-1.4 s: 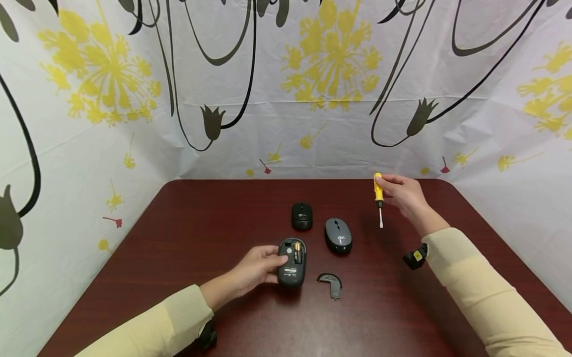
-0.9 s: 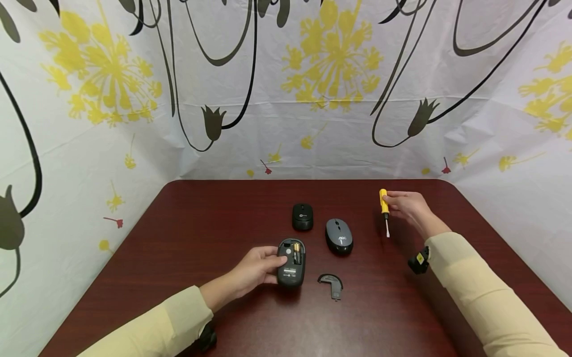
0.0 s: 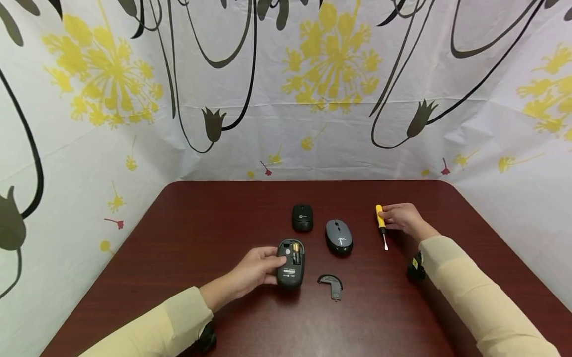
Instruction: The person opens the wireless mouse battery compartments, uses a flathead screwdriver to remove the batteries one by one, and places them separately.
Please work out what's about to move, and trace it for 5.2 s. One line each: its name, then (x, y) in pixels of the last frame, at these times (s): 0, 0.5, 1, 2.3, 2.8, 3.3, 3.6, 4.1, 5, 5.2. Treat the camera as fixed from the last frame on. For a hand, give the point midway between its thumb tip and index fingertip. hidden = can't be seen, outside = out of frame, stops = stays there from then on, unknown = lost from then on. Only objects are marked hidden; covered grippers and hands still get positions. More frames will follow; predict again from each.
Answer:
right hand: (386, 211) (384, 212) (385, 213) (382, 207) (361, 214) (335, 232) (321, 241) (311, 251) (308, 258) (307, 256)

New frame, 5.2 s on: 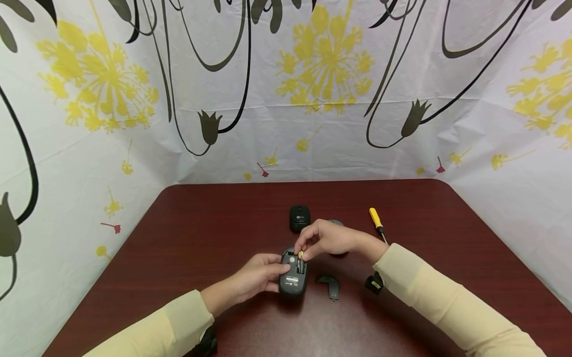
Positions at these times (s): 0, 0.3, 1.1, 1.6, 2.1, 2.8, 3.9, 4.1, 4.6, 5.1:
black wireless mouse: (293, 273) (294, 273) (290, 271) (287, 268) (284, 265) (262, 250) (204, 227) (198, 226) (191, 226) (189, 228)
black and gold battery: (300, 263) (301, 261) (315, 244) (338, 247) (348, 264) (350, 279) stops
right hand: (304, 256) (305, 251) (320, 236) (339, 237) (350, 255) (353, 271) (351, 277) stops

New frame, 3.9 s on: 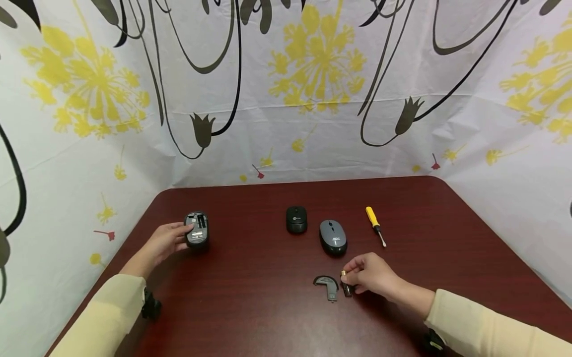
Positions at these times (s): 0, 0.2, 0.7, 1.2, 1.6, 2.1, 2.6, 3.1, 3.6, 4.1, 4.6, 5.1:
black wireless mouse: (198, 231) (191, 230) (185, 230) (183, 232) stops
left hand: (195, 224) (190, 224) (185, 225) (181, 225) (183, 225) (183, 227) (183, 227) (182, 228) (174, 222) (196, 211) (252, 220) (300, 235)
right hand: (347, 277) (348, 277) (349, 276) (350, 277) (350, 277) (350, 277) (350, 276) (351, 277) (353, 273) (357, 247) (355, 230) (350, 236)

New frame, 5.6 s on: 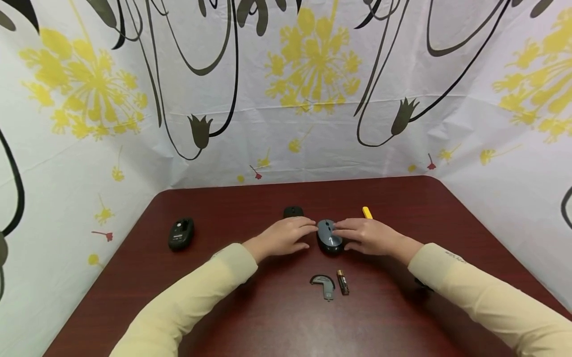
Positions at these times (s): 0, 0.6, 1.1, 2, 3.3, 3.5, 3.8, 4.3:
gray and black wireless mouse: (330, 238) (330, 238) (330, 238) (329, 236) (311, 236) (309, 239) (307, 241) (301, 249)
left hand: (318, 238) (324, 238) (327, 238) (328, 235) (308, 231) (304, 230) (302, 231) (299, 239)
right hand: (345, 242) (345, 245) (344, 245) (342, 240) (325, 231) (322, 227) (320, 226) (314, 230)

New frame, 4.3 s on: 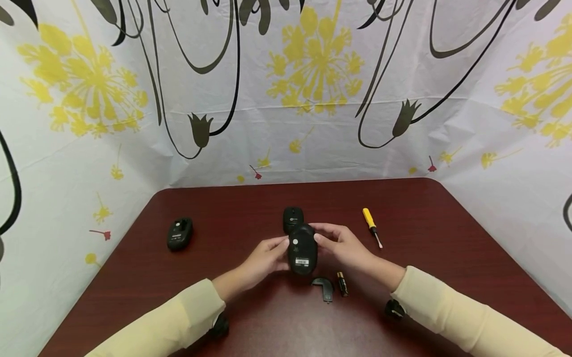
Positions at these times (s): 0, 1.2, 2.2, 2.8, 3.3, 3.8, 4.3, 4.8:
gray and black wireless mouse: (302, 250) (296, 261) (296, 264) (296, 264) (296, 265) (295, 266) (293, 267) (289, 268)
black curved battery cover: (306, 235) (300, 245) (299, 246) (299, 244) (297, 240) (298, 235) (307, 221) (307, 225)
left hand: (300, 240) (297, 256) (298, 259) (297, 260) (297, 262) (296, 263) (294, 264) (290, 264)
right hand: (315, 232) (306, 241) (300, 247) (299, 244) (298, 240) (303, 229) (315, 216) (317, 221)

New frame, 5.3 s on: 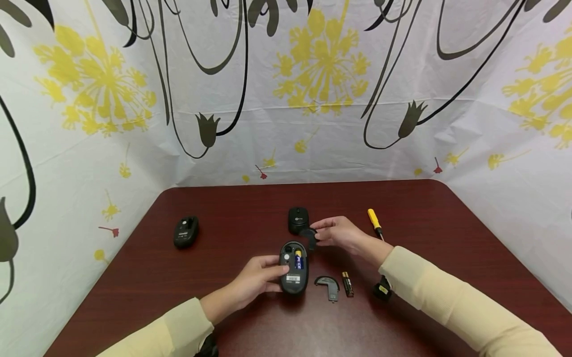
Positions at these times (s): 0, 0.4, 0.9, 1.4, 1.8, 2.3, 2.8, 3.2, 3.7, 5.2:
black curved battery cover: (309, 236) (308, 245) stops
right hand: (319, 232) (317, 240) (315, 244) (316, 244) (315, 244) (315, 244) (316, 245) (316, 244) (320, 237) (383, 203)

